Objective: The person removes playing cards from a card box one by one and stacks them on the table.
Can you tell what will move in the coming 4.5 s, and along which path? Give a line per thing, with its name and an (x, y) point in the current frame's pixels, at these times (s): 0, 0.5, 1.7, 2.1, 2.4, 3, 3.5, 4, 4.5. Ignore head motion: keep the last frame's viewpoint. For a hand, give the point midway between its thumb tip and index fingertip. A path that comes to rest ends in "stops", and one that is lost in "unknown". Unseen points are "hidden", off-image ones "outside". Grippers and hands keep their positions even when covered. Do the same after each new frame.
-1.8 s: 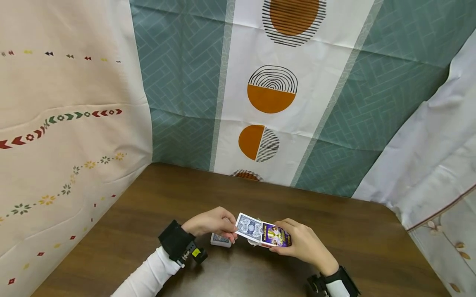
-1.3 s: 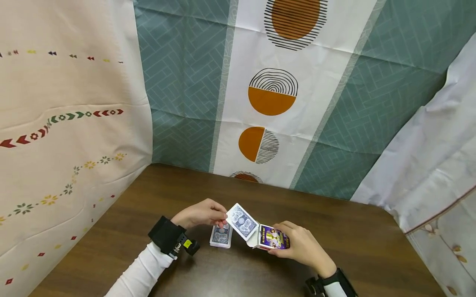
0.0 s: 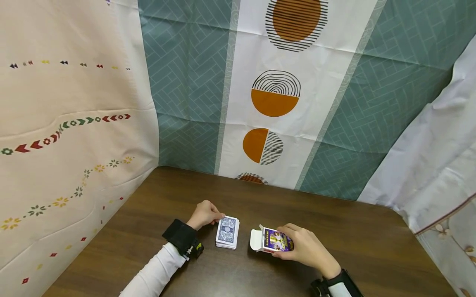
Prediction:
blue-backed playing card: hidden hidden hidden hidden hidden hidden (257, 241) (255, 235) (256, 228)
left hand: (219, 219) (219, 221) (251, 239) (255, 244) (254, 246) (255, 247) (250, 244) (252, 241) (241, 232)

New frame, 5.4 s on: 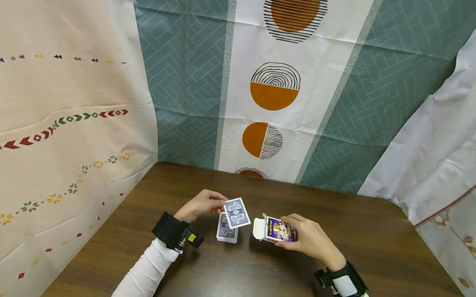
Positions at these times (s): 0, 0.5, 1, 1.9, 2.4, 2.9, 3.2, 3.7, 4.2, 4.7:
blue-backed playing card: (237, 213) (224, 222) (225, 223) (233, 218) stops
left hand: (224, 205) (218, 209) (217, 211) (249, 232) (256, 239) (254, 241) (250, 238) (246, 232) (253, 234) (256, 238)

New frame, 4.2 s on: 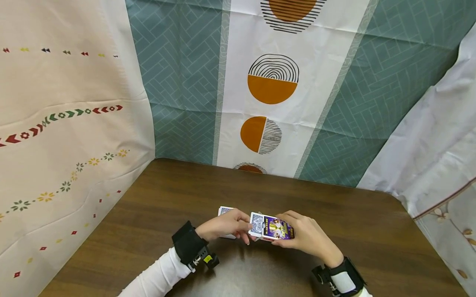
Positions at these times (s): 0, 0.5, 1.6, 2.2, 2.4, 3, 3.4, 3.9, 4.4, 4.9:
blue-backed playing card: (257, 224) (256, 229) (254, 223) (247, 218) (249, 219) (248, 212) (223, 213) (225, 218) (223, 221) (220, 222)
left hand: (251, 230) (255, 234) (254, 234) (240, 219) (244, 218) (229, 210) (217, 203) (220, 206) stops

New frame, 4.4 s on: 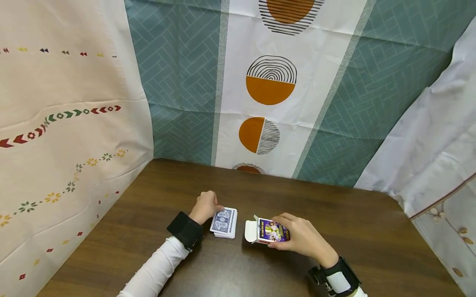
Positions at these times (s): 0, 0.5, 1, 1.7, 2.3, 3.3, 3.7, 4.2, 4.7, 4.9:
blue-backed playing card: hidden hidden hidden hidden (256, 228) (253, 219) (243, 209) (221, 217) stops
left hand: (217, 208) (217, 209) (239, 219) (254, 233) (252, 233) (241, 228) (227, 210) (213, 206) stops

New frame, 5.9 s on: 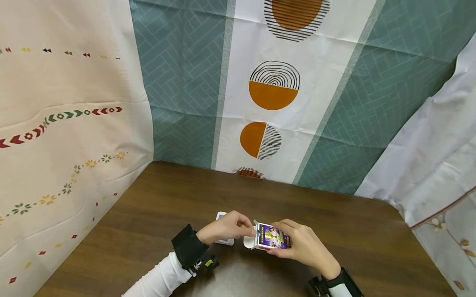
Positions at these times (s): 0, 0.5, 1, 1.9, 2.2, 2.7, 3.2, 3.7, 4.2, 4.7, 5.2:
blue-backed playing card: hidden hidden (253, 232) (244, 217) (232, 222) (220, 228) (223, 225) (223, 225) (222, 238) stops
blue-backed playing card: hidden hidden hidden hidden hidden hidden hidden hidden hidden (258, 234) (244, 225)
left hand: (252, 234) (252, 238) (249, 235) (228, 213) (224, 208) (215, 213) (218, 213) (218, 214) (245, 229) (250, 237) (230, 217)

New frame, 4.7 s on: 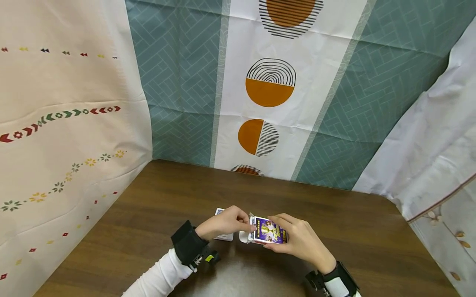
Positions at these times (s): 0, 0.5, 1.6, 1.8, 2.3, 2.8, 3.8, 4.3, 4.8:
blue-backed playing card: (252, 224) (238, 215) (218, 217) (219, 220) (220, 221) (218, 231) stops
blue-backed playing card: hidden hidden hidden hidden hidden hidden (250, 230) (246, 222) (242, 217)
left hand: (249, 232) (228, 213) (213, 206) (214, 209) (213, 212) (221, 210) (248, 233) (239, 224) (229, 212)

